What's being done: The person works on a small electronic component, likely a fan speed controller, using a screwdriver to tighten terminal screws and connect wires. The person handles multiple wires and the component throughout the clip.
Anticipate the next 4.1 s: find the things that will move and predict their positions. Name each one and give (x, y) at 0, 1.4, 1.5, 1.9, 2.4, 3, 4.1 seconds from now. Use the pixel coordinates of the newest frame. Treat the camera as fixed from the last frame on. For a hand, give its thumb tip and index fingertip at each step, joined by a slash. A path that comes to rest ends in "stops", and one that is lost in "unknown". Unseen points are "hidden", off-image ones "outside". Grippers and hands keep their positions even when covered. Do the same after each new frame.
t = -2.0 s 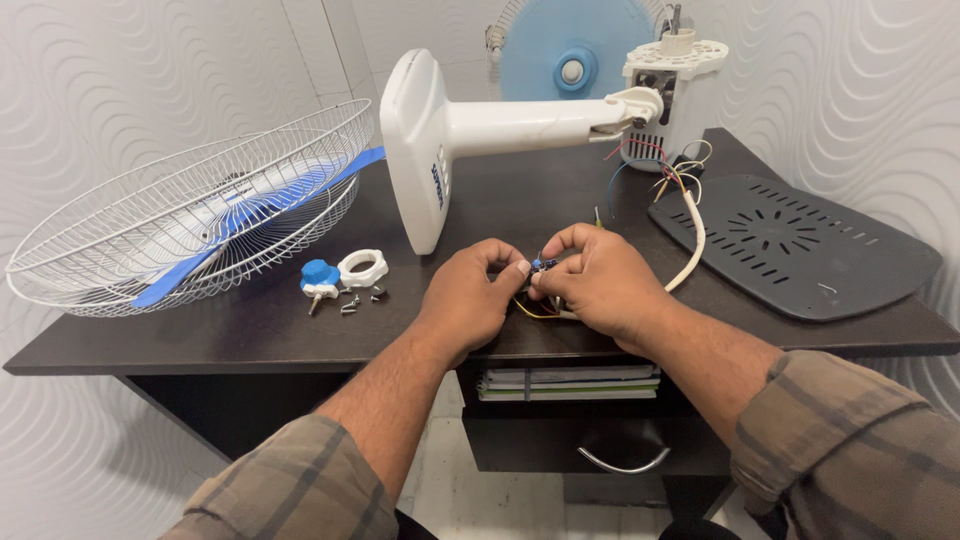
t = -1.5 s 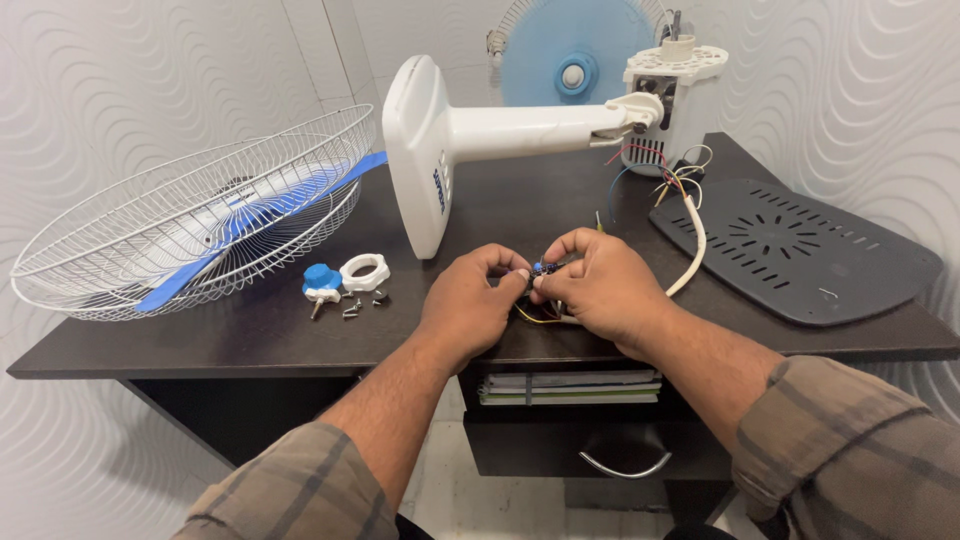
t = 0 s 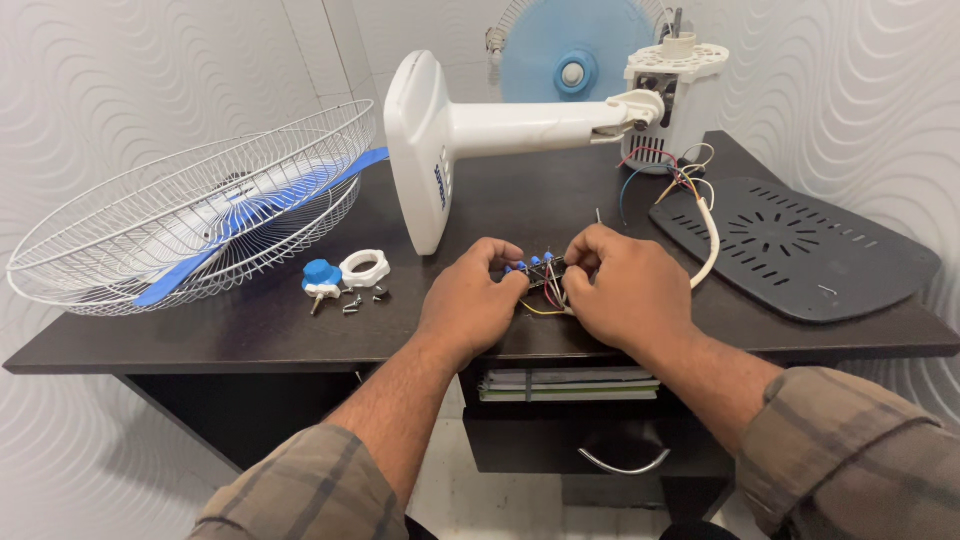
left hand: (517, 279)/(512, 258) (525, 276)/(519, 272) (525, 276)/(518, 271) (528, 280)/(522, 273) (524, 270)/(516, 271) (520, 276)/(513, 273) (532, 248)/(527, 256)
right hand: (577, 272)/(578, 263) (566, 281)/(572, 272) (563, 282)/(556, 271) (545, 270)/(558, 275) (548, 266)/(549, 272) (560, 260)/(549, 257) (553, 269)/(549, 263)

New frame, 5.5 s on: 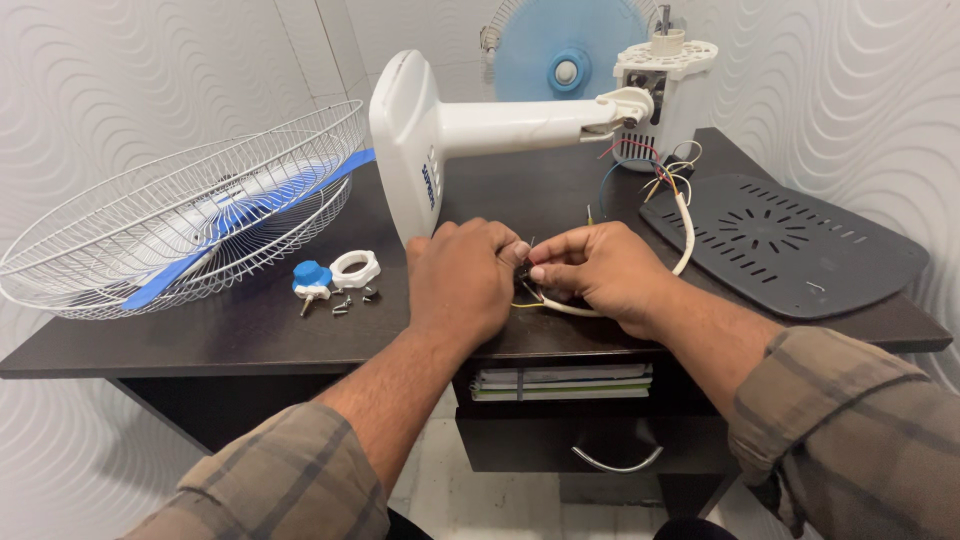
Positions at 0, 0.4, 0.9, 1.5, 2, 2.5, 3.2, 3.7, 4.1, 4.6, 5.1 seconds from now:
left hand: (519, 248)/(513, 259) (518, 275)/(508, 263) (518, 275)/(494, 251) (516, 277)/(492, 253) (517, 275)/(493, 254) (519, 273)/(493, 257) (523, 275)/(494, 254) (521, 277)/(494, 256) (523, 279)/(499, 259) (518, 272)/(515, 252) (520, 277)/(520, 263)

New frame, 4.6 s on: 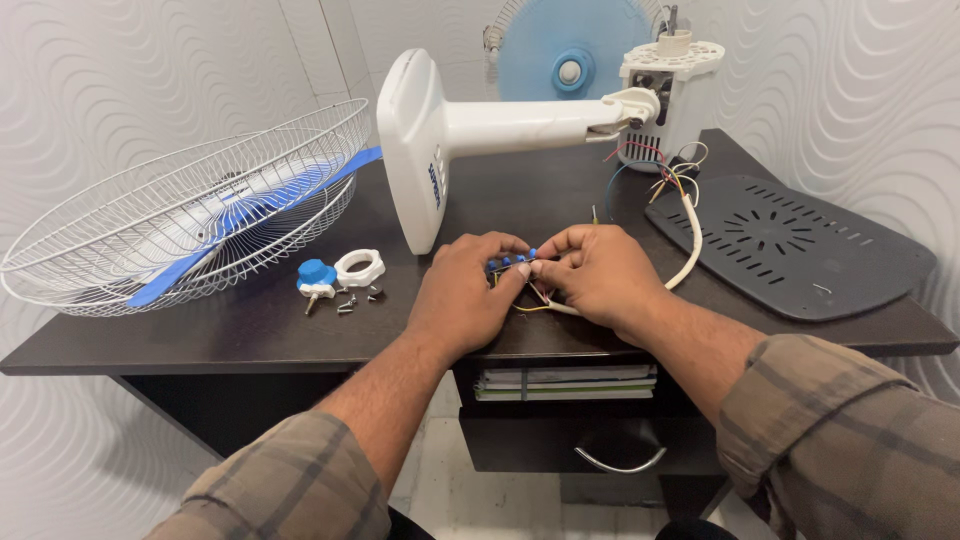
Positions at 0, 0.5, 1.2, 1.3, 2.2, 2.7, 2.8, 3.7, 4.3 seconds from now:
left hand: (522, 273)/(520, 252) (525, 277)/(525, 263) (523, 267)/(516, 267) (523, 265)/(515, 268) (511, 282)/(510, 264) (516, 285)/(514, 265) (514, 283)/(514, 263) (521, 256)/(510, 258) (525, 261)/(524, 281)
right hand: (535, 270)/(539, 270) (536, 266)/(539, 269) (540, 273)/(534, 267) (542, 274)/(533, 266) (546, 264)/(560, 250) (546, 258)/(553, 251) (550, 259)/(553, 254) (545, 278)/(539, 264) (546, 277)/(539, 267)

